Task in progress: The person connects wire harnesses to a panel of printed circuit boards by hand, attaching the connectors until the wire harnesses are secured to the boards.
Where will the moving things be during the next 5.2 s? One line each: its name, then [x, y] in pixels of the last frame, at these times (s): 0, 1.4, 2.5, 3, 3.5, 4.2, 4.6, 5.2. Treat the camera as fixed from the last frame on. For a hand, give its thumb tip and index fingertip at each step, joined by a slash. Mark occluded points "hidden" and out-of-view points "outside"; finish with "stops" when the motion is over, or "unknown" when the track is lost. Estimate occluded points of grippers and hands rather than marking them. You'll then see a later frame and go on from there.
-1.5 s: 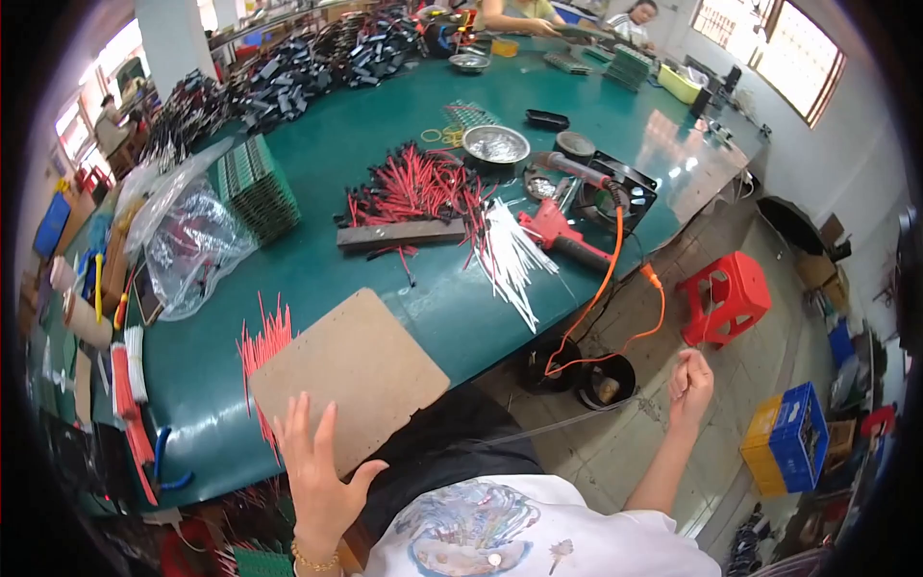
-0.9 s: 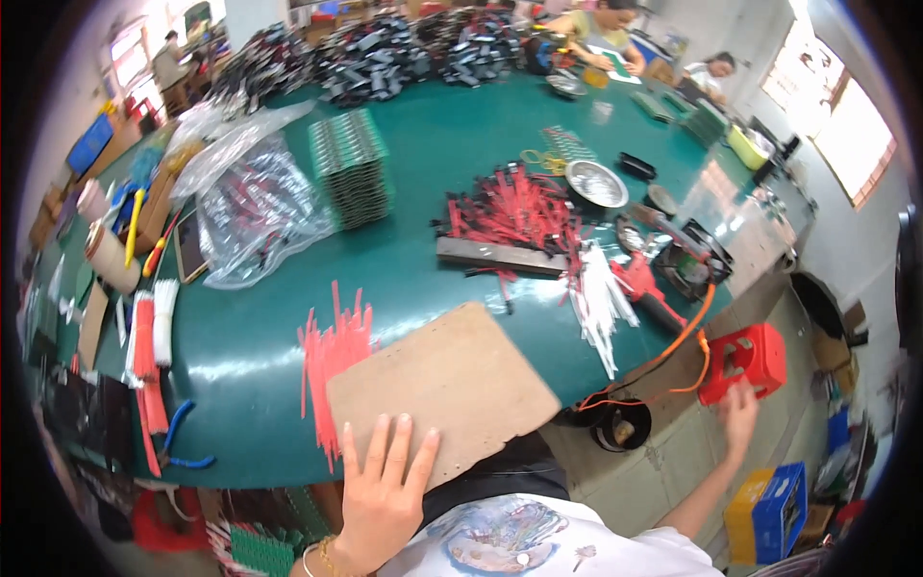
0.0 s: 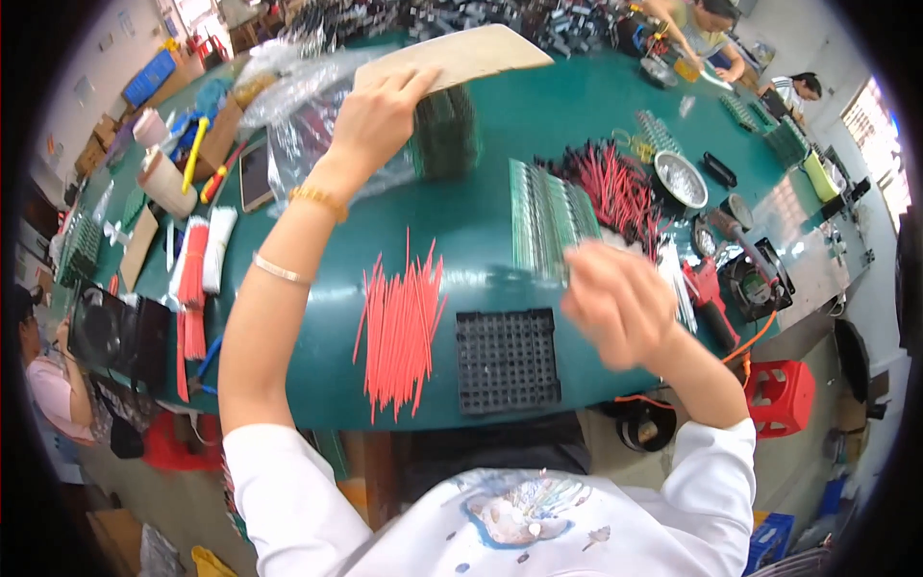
brown cardboard sheet: [454, 58] [467, 108] stops
green circuit board panel: [551, 219] [505, 358] stops
bunch of red wires: hidden hidden hidden [379, 318] [363, 318] [364, 306] [306, 281] [311, 332]
bunch of white wires: hidden hidden hidden [675, 298] [684, 300] [658, 295] [650, 291] [698, 308]
left hand: [409, 95]/[435, 67] [368, 329]/[359, 319] [374, 352]/[365, 328] [371, 338]/[368, 318] [345, 324]/[332, 327] [346, 321]/[341, 328] [320, 295]/[317, 285] [342, 347]/[342, 336]
right hand: [575, 280]/[585, 282] [664, 308]/[672, 307] [656, 344]/[668, 340] [682, 324]/[691, 322] [705, 326]/[712, 331] [676, 316]/[687, 322] [667, 318]/[680, 325] [699, 313]/[697, 326]

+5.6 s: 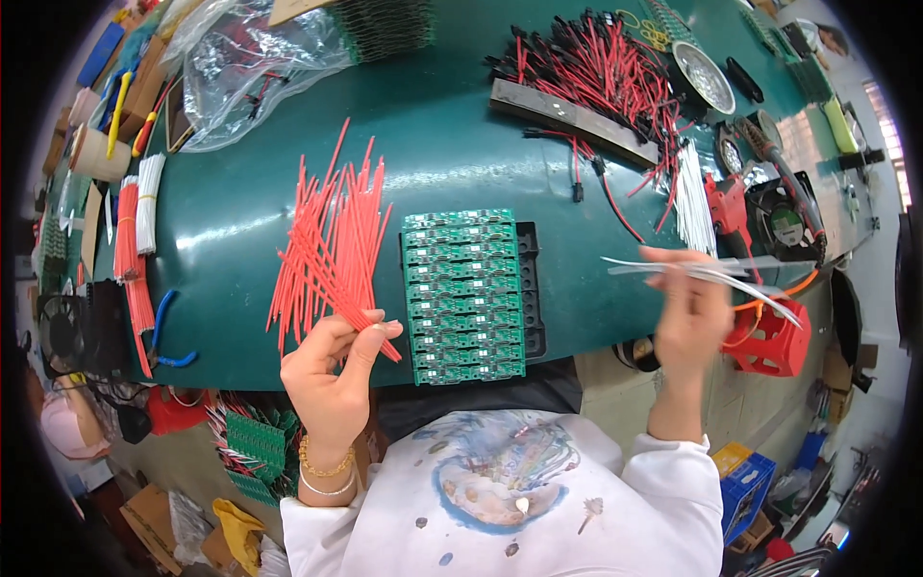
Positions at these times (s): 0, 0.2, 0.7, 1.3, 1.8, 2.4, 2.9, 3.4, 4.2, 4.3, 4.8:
bunch of red wires: [339, 296] [332, 299] [360, 305] [367, 287] [424, 143] [421, 136] [418, 141] [415, 142] [449, 148] [418, 140] [493, 155]
bunch of white wires: [699, 271] [689, 253] [632, 262] [627, 272] [546, 158] [540, 174] [526, 167] [522, 168] [507, 157] [545, 163] [590, 181]
left hand: [371, 326]/[372, 318] [367, 325]/[368, 318] [390, 334]/[394, 321] [390, 329]/[392, 323] [430, 195]/[425, 192] [427, 192]/[417, 189] [427, 199]/[417, 192] [427, 198]/[414, 192] [434, 200]/[425, 191] [426, 203]/[419, 191] [491, 196]/[474, 188]
right hand: [673, 261]/[668, 256] [636, 256]/[636, 251] [577, 281]/[565, 277] [577, 286]/[566, 285] [487, 199]/[494, 184] [480, 208]/[489, 197] [474, 204]/[482, 189] [474, 209]/[486, 195] [474, 213]/[483, 196] [489, 207]/[495, 190] [526, 206]/[537, 194]

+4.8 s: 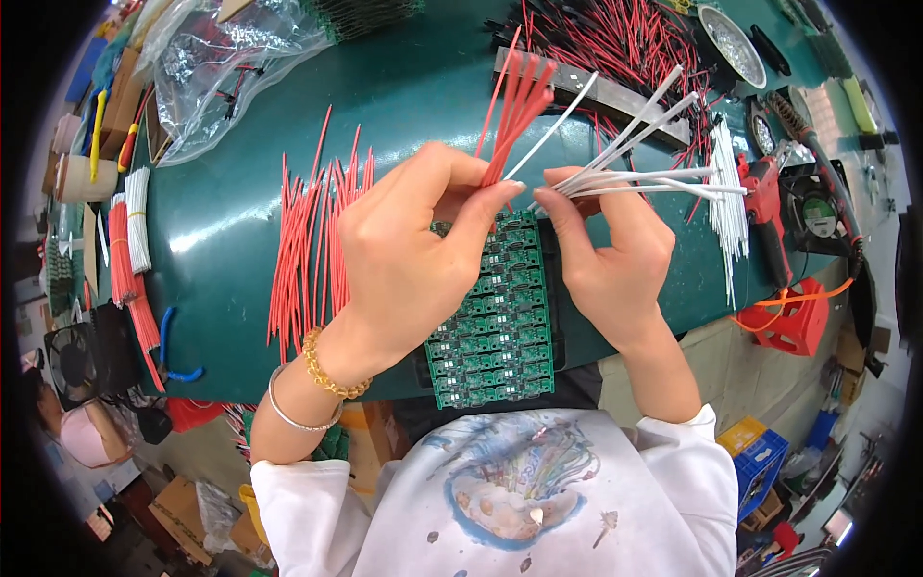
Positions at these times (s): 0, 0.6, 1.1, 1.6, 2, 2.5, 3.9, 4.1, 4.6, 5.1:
bunch of red wires: [505, 141] [504, 145] [499, 122] [359, 157] [405, 165] [414, 170] [489, 155] [496, 174] [400, 189] [410, 193]
bunch of white wires: [620, 170] [617, 178] [573, 153] [632, 131] [552, 212] [569, 197] [627, 196] [565, 143] [587, 202] [582, 218]
left hand: [504, 190]/[484, 183] [504, 189]/[484, 182] [479, 186]/[478, 172] [401, 211]/[396, 208] [434, 219]/[425, 207] [434, 218]/[421, 210] [496, 212]/[486, 199] [491, 211]/[484, 202] [432, 235]/[422, 227] [434, 235]/[423, 227]
right hand: [544, 198]/[558, 185] [544, 199]/[553, 187] [539, 194]/[551, 182] [584, 172]/[586, 168] [497, 222]/[510, 216] [485, 222]/[508, 220] [540, 214]/[563, 212] [539, 214]/[555, 201] [493, 240]/[509, 238] [486, 239]/[505, 241]

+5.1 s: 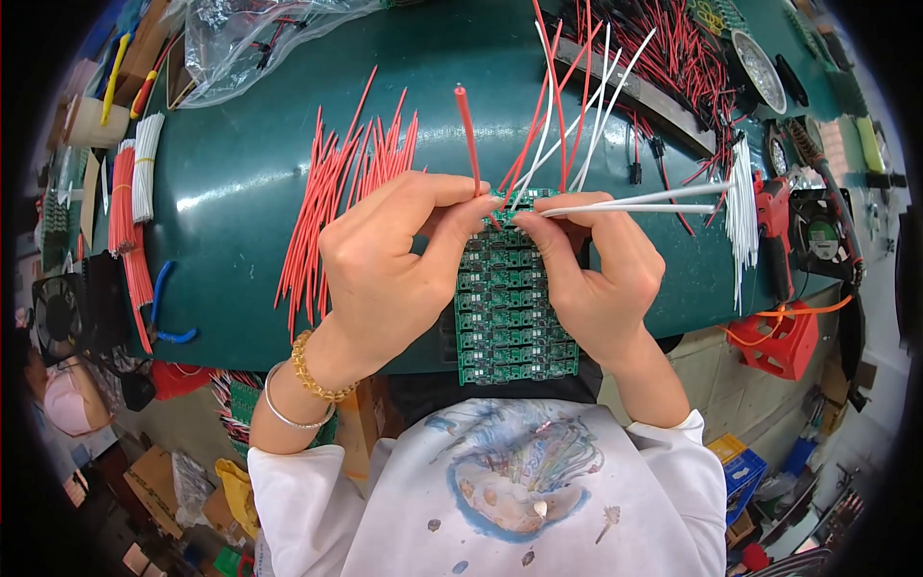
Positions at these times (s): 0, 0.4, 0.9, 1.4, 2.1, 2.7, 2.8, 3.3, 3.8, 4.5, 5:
bunch of red wires: [473, 151] [497, 152] [483, 119] [483, 119] [483, 119] [483, 119] [483, 119] [483, 119] [483, 119] hidden hidden
bunch of white wires: [623, 203] [608, 201] [509, 115] hidden hidden hidden hidden hidden hidden hidden hidden
bunch of red wires: hidden hidden hidden [301, 222] [283, 177] [205, 243] [203, 242] [257, 216] [589, 160] [628, 186] [459, 110]
bunch of white wires: hidden hidden hidden [735, 202] [747, 211] [814, 272] [803, 277] [704, 249] [661, 243] [646, 225] [592, 150]
left hand: [477, 203]/[469, 193] [487, 206]/[480, 193] [295, 234]/[268, 210] [290, 253]/[282, 231] [275, 211]/[278, 211] [230, 246]/[222, 239] [244, 244]/[243, 238] [324, 234]/[322, 223] [554, 214]/[542, 201] [559, 217]/[560, 204] [460, 207]/[451, 193]
right hand: [527, 214]/[548, 217] [523, 215]/[544, 218] [546, 221]/[548, 196] [737, 219]/[747, 223] [760, 216]/[761, 208] [807, 261]/[806, 245] [794, 268]/[795, 251] [691, 248]/[690, 246] [591, 221]/[614, 218] [595, 220]/[607, 211] [579, 218]/[593, 204]

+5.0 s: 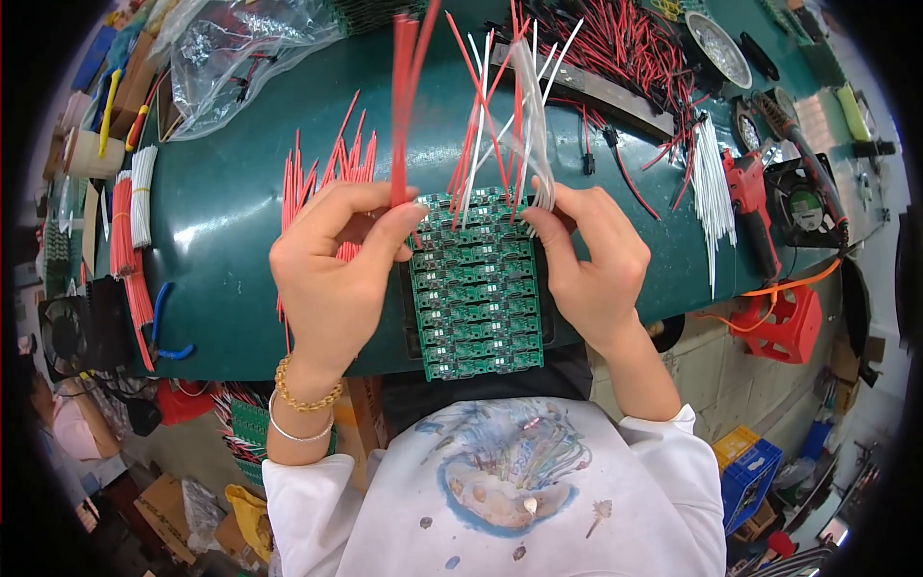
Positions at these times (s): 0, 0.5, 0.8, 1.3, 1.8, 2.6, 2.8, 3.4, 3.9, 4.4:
bunch of red wires: [402, 123] [454, 160] [452, 159] [453, 161] [437, 163] [496, 153] [548, 178] [569, 186] [452, 156] [391, 188]
bunch of white wires: [537, 144] [557, 213] [557, 229] [530, 214] [544, 197] [631, 238] [617, 232] [632, 202] [665, 226] [589, 259]
left hand: [411, 211]/[402, 199] [435, 235]/[422, 226] [429, 234]/[417, 226] [432, 234]/[419, 229] [415, 234]/[414, 220] [480, 234]/[468, 222] [495, 234]/[484, 225] [506, 233]/[499, 227] [425, 238]/[419, 222] [412, 258]/[396, 249]
right hand: [533, 212]/[541, 196] [490, 235]/[503, 229] [489, 240]/[497, 230] [482, 239]/[495, 230] [505, 231]/[515, 219] [543, 229]/[561, 219] [536, 231]/[551, 217] [548, 227]/[562, 221] [567, 230]/[582, 226] [496, 258]/[503, 246]

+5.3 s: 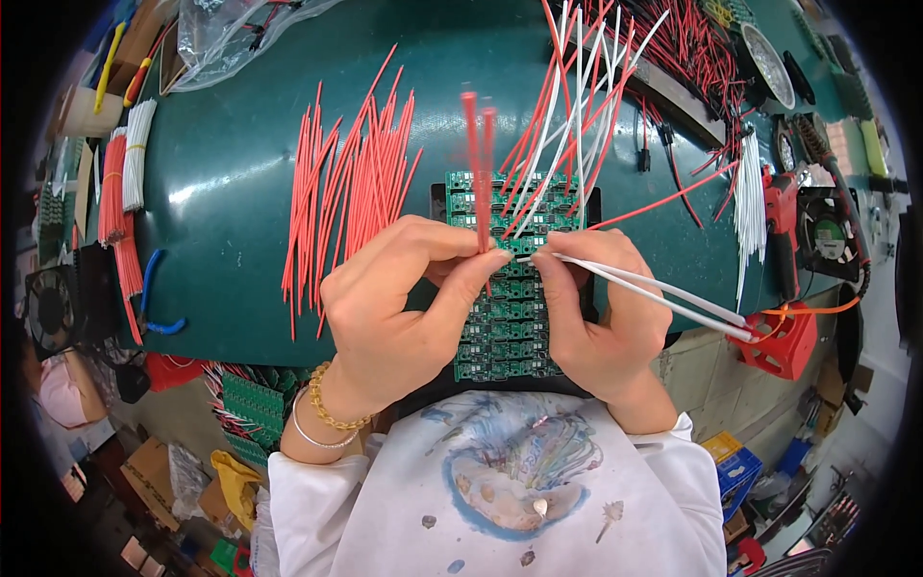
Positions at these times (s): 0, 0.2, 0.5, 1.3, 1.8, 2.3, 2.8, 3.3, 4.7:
bunch of red wires: [480, 188] [513, 180] [403, 225] [391, 270] [383, 270] [386, 271] [414, 267] [467, 261] [620, 168]
bunch of white wires: [642, 286] [597, 237] [694, 273] [636, 245] [600, 265] [504, 249] [460, 208] [659, 214] [620, 175]
left hand: [487, 256]/[472, 242] [482, 244]/[475, 232] [493, 263]/[480, 252] [482, 261]/[470, 252] [473, 267]/[460, 257] [483, 274]/[467, 264] [506, 265]/[496, 252] [544, 263]/[537, 250] [547, 259]/[538, 235]
right hand: [544, 253]/[557, 237] [541, 248]/[544, 235] [607, 249]/[626, 239] [552, 246]/[561, 241] [543, 251]/[550, 246] [539, 250]/[546, 241] [574, 310]/[592, 296] [620, 253]/[627, 251] [603, 249]/[611, 244]

